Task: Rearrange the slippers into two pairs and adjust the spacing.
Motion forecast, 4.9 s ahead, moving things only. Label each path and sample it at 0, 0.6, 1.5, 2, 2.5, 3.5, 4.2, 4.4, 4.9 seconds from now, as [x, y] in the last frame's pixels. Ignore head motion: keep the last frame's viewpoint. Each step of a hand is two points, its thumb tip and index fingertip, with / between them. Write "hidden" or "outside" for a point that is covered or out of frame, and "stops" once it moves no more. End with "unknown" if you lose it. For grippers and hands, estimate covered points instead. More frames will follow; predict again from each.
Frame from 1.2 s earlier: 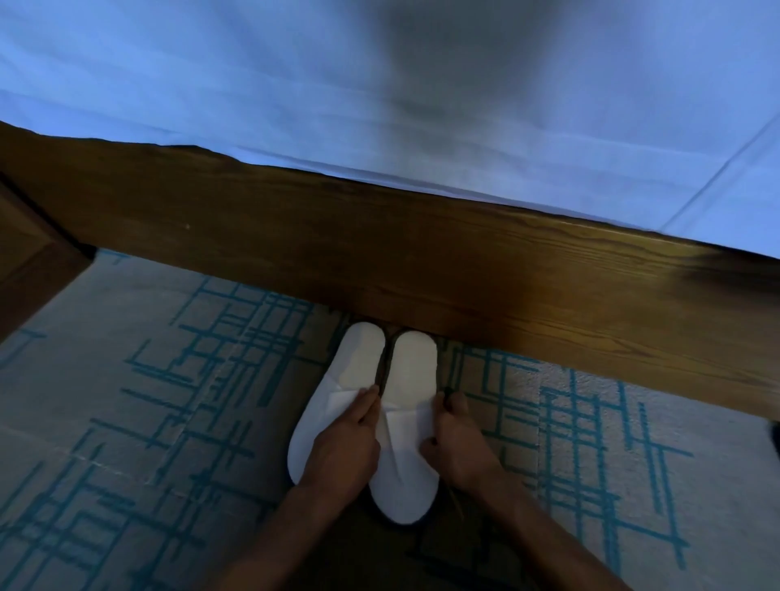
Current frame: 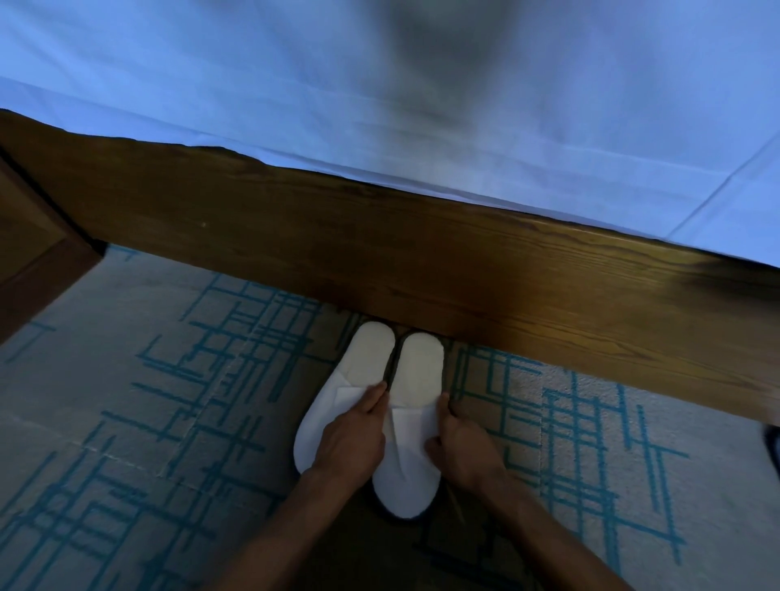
white slipper with dark trim: hidden outside outside outside outside [775, 540] stops
left hand: [386, 412]/[394, 385] [378, 418]/[379, 378] [617, 474]/[603, 473] outside outside [741, 590]/[730, 507] outside outside outside
right hand: [432, 433]/[448, 387] [432, 431]/[448, 386] outside outside outside outside outside outside outside

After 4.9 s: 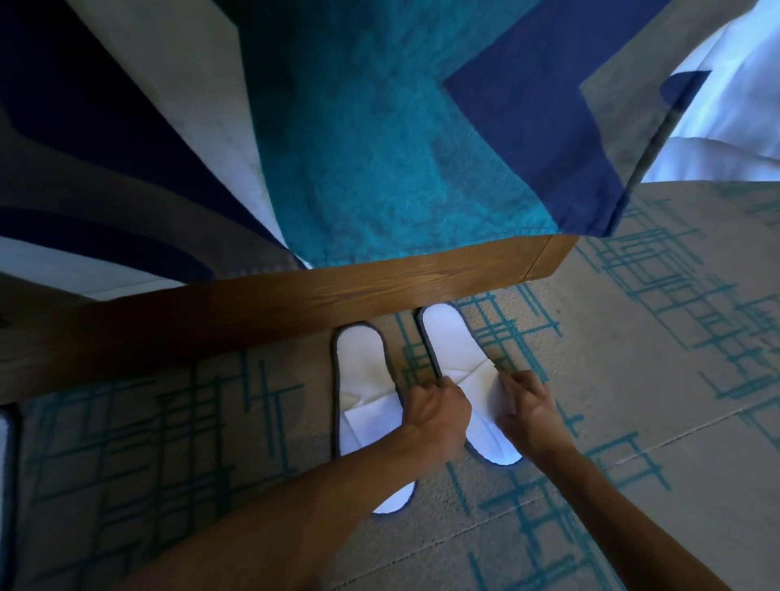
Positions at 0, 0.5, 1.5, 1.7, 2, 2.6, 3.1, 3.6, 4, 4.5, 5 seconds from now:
white slipper with dark trim: [6, 500] [6, 500] [6, 500] [6, 500] [6, 500] [6, 500] [6, 500] [6, 500] outside stops
white slipper with dark trim: [469, 383] [442, 394] [436, 398] [437, 397] [439, 396] [439, 395] [423, 382] stops
left hand: [441, 418]/[442, 386] [410, 421]/[415, 400] [342, 471]/[337, 413] [351, 470]/[337, 413] [354, 475]/[340, 419] [355, 473]/[340, 419] [181, 500]/[185, 488] outside outside outside outside
right hand: [505, 414]/[502, 375] [477, 432]/[478, 393] [460, 431]/[467, 381] [465, 429]/[468, 383] [469, 425]/[464, 382] [465, 423]/[467, 374] [433, 403]/[432, 386] [22, 581]/[25, 515] outside outside outside

